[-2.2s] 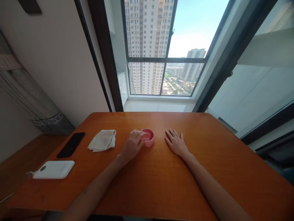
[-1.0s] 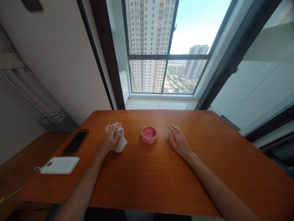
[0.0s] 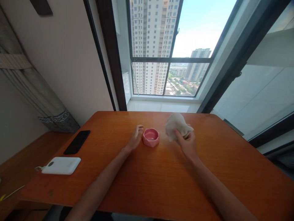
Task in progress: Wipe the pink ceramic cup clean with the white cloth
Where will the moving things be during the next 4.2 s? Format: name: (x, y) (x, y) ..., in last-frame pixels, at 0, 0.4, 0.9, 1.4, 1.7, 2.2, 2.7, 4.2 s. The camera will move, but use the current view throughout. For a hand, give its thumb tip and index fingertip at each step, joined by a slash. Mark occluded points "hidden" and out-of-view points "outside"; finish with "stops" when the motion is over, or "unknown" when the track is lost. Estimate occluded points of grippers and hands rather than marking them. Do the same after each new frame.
pink ceramic cup: (151, 138) (148, 135) (149, 138) (148, 136) (152, 137) (154, 141) (150, 144) (148, 145)
white cloth: (177, 126) (151, 140) (159, 128) (151, 138) (161, 137) (159, 145) (155, 148) (155, 151)
left hand: (141, 128)/(143, 127) (147, 135)/(147, 128) (146, 134)/(147, 130) (146, 135)/(148, 130) (152, 147)/(150, 130) (154, 156)/(153, 134) (149, 141)/(151, 133) (149, 142)/(151, 134)
right hand: (174, 130)/(177, 129) (150, 147)/(147, 137) (156, 136)/(153, 124) (148, 144)/(149, 146) (156, 133)/(156, 141) (162, 132)/(157, 137) (158, 135)/(154, 143) (154, 138)/(151, 145)

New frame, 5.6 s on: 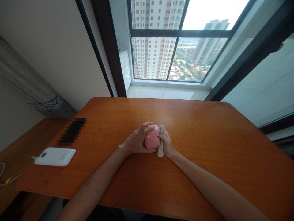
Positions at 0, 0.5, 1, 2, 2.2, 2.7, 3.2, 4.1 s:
left hand: (155, 153)/(155, 127) (153, 145)/(152, 128) (153, 150)/(150, 122) (153, 150)/(149, 123) (153, 158)/(151, 123) (154, 154)/(152, 125) (153, 158)/(154, 128) (154, 157)/(152, 126)
right hand: (157, 134)/(155, 134) (153, 137)/(154, 142) (154, 136)/(155, 140) (153, 137)/(153, 141) (154, 135)/(155, 138) (154, 136)/(154, 139) (155, 134)/(154, 138) (154, 135)/(156, 140)

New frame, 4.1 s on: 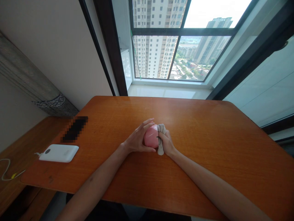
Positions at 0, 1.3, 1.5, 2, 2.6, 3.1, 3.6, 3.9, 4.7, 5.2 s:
left hand: (155, 154)/(154, 124) (156, 146)/(156, 128) (152, 135)/(154, 127) (154, 143)/(156, 130) (148, 127)/(153, 127) (151, 139)/(156, 132) (146, 125)/(152, 128) (151, 142)/(156, 132) (148, 126)/(152, 130) (147, 125)/(152, 130)
right hand: (156, 133)/(158, 138) (155, 133)/(158, 139) (154, 135)/(157, 141) (155, 133)/(158, 139) (154, 135)/(157, 141) (154, 135)/(158, 141) (153, 136)/(156, 142) (154, 135)/(158, 140) (154, 139)/(158, 143) (154, 138)/(157, 142)

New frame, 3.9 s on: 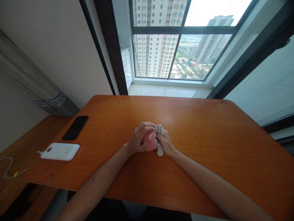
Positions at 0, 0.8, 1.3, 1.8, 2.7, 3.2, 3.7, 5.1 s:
left hand: (151, 140)/(156, 131) (148, 125)/(152, 129) (148, 124)/(152, 129) (145, 124)/(151, 127) (153, 145)/(155, 133) (152, 136)/(155, 128) (150, 127)/(154, 127) (149, 127)/(154, 129)
right hand: (154, 133)/(158, 139) (154, 138)/(158, 141) (154, 137)/(157, 141) (153, 136)/(157, 141) (154, 136)/(157, 140) (153, 137)/(157, 141) (154, 139)/(157, 142) (153, 140)/(157, 143)

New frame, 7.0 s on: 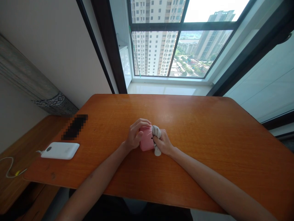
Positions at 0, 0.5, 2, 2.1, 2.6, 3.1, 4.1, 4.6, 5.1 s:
left hand: (142, 133)/(151, 128) (150, 136)/(154, 128) (150, 133)/(154, 129) (150, 133)/(154, 129) (150, 125)/(154, 125) (145, 122)/(151, 124) (151, 133)/(154, 128) (149, 124)/(153, 127) (145, 124)/(150, 126)

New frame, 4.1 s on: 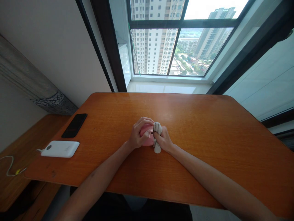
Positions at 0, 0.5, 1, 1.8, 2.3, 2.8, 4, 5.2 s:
left hand: (151, 131)/(154, 127) (149, 122)/(153, 125) (144, 122)/(150, 124) (151, 135)/(155, 128) (149, 122)/(154, 125) (151, 141)/(156, 132) (146, 135)/(151, 129) (147, 135)/(152, 125)

